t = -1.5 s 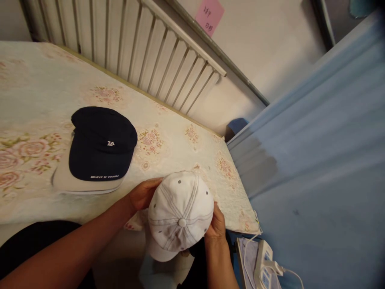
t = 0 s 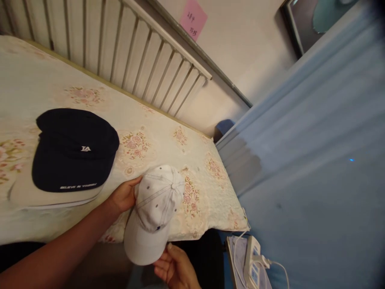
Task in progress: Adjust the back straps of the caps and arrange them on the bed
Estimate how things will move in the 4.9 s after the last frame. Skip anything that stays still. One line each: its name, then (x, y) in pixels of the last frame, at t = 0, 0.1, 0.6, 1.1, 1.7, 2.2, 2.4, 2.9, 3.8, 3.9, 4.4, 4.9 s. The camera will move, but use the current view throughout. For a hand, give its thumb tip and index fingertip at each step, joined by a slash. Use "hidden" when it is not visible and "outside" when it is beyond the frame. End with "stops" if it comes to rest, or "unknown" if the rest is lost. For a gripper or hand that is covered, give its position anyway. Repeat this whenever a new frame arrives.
white baseball cap: (155, 213) (153, 212) (166, 198) (206, 156) (200, 163) (200, 163) (201, 163) (201, 163) (198, 165) stops
left hand: (146, 180)/(153, 178) (146, 180)/(153, 177) (143, 178)/(150, 173) (145, 182)/(149, 178) (146, 183)/(150, 179) (147, 183)/(149, 180) (146, 184)/(149, 181) (146, 184)/(149, 181) (143, 182)/(143, 182) stops
right hand: (170, 241)/(164, 248) (165, 243)/(159, 246) (182, 231)/(180, 220) (210, 178)/(212, 176) (207, 177)/(209, 178) (207, 181)/(208, 181) (206, 182)/(208, 183) (205, 182)/(208, 183) (188, 183)/(190, 184) (172, 178)/(174, 176) (74, 197)/(88, 165) (97, 186)/(92, 165)

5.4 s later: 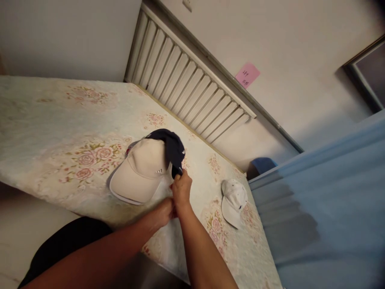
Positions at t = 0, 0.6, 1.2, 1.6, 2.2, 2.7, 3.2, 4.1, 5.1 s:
navy baseball cap: (172, 149) (201, 178) (200, 212) (195, 217) (200, 217) (200, 221) (195, 220) (188, 245) (205, 258)
left hand: (182, 198)/(183, 201) (182, 190)/(184, 192) (181, 188)/(184, 187) (182, 191)/(185, 190) (186, 192)/(198, 196) (188, 196)/(198, 201) (186, 194)/(193, 196) (193, 206)/(198, 211) (195, 212)/(200, 216)
right hand: (181, 175)/(177, 170) (205, 203)/(199, 205) (216, 250)/(219, 233) (212, 261)/(213, 241) (207, 242)/(214, 226) (215, 231)/(221, 219) (216, 236)/(212, 232) (217, 233)/(206, 228) (242, 233)/(236, 222)

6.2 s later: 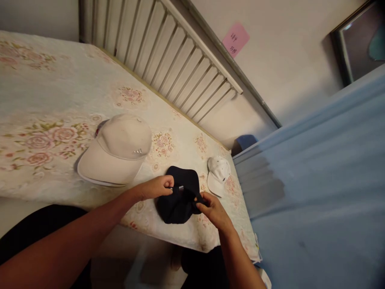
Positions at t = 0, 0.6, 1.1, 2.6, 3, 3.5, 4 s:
left hand: (173, 192)/(171, 189) (174, 195)/(178, 191) (178, 197)/(179, 190) (172, 178)/(175, 175) (170, 171)/(173, 174) (171, 173)/(174, 175) (171, 174)/(172, 177)
right hand: (196, 204)/(196, 203) (190, 194)/(192, 198) (182, 190)/(186, 199) (194, 186)/(188, 188) (193, 188)/(192, 185) (187, 184)/(186, 190) (184, 191)/(182, 194)

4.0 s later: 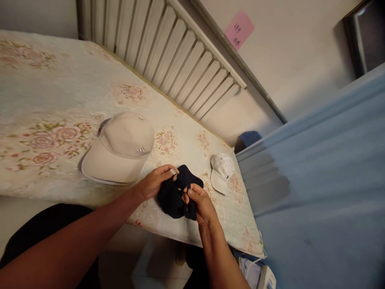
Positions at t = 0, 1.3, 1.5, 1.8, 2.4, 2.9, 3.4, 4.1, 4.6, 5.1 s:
left hand: (175, 172)/(176, 176) (176, 174)/(178, 175) (176, 175)/(179, 175) (177, 176)/(179, 177) (179, 179)/(180, 179) (179, 181)/(179, 179) (180, 183)/(181, 182) (180, 187)/(180, 181) (178, 179)/(178, 183) (177, 179)/(176, 182)
right hand: (188, 190)/(186, 193) (184, 187)/(182, 195) (183, 188)/(181, 194) (183, 184)/(181, 189) (180, 182)/(179, 187) (182, 187)/(181, 191) (180, 186)/(179, 191) (180, 203)/(180, 196) (182, 208)/(182, 202) (193, 217)/(192, 208)

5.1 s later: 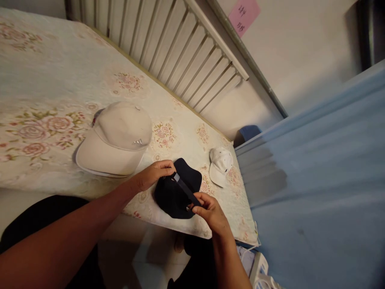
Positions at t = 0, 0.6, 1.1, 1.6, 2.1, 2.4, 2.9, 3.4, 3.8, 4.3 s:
left hand: (175, 171)/(175, 175) (176, 176)/(173, 179) (177, 179)/(174, 182) (176, 182)/(174, 185) (176, 181)/(173, 185) (175, 183)/(172, 187) (174, 181)/(172, 183) stops
right hand: (191, 209)/(190, 200) (194, 203)/(194, 197) (178, 188)/(178, 179) (180, 189)/(181, 189) (184, 191)/(186, 191) (187, 192)/(188, 191) (186, 195)/(185, 189) (185, 193)/(182, 191) (184, 190)/(182, 197) (182, 189)/(184, 194)

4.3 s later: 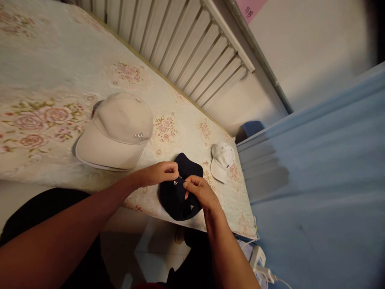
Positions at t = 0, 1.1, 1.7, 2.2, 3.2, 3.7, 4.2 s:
navy baseball cap: (180, 189) (188, 196) (200, 196) (209, 201) (236, 186) (222, 177) (224, 192)
left hand: (178, 177)/(176, 179) (178, 197)/(176, 200) (193, 201)/(188, 205) (211, 206)/(204, 207) (237, 195)/(236, 172) (231, 192)/(233, 179) (221, 205)/(216, 204)
right hand: (183, 184)/(185, 189) (195, 194)/(191, 194) (196, 226)/(192, 226) (195, 220)/(196, 206) (204, 225)/(196, 209) (229, 203)/(219, 187) (237, 185)/(233, 189)

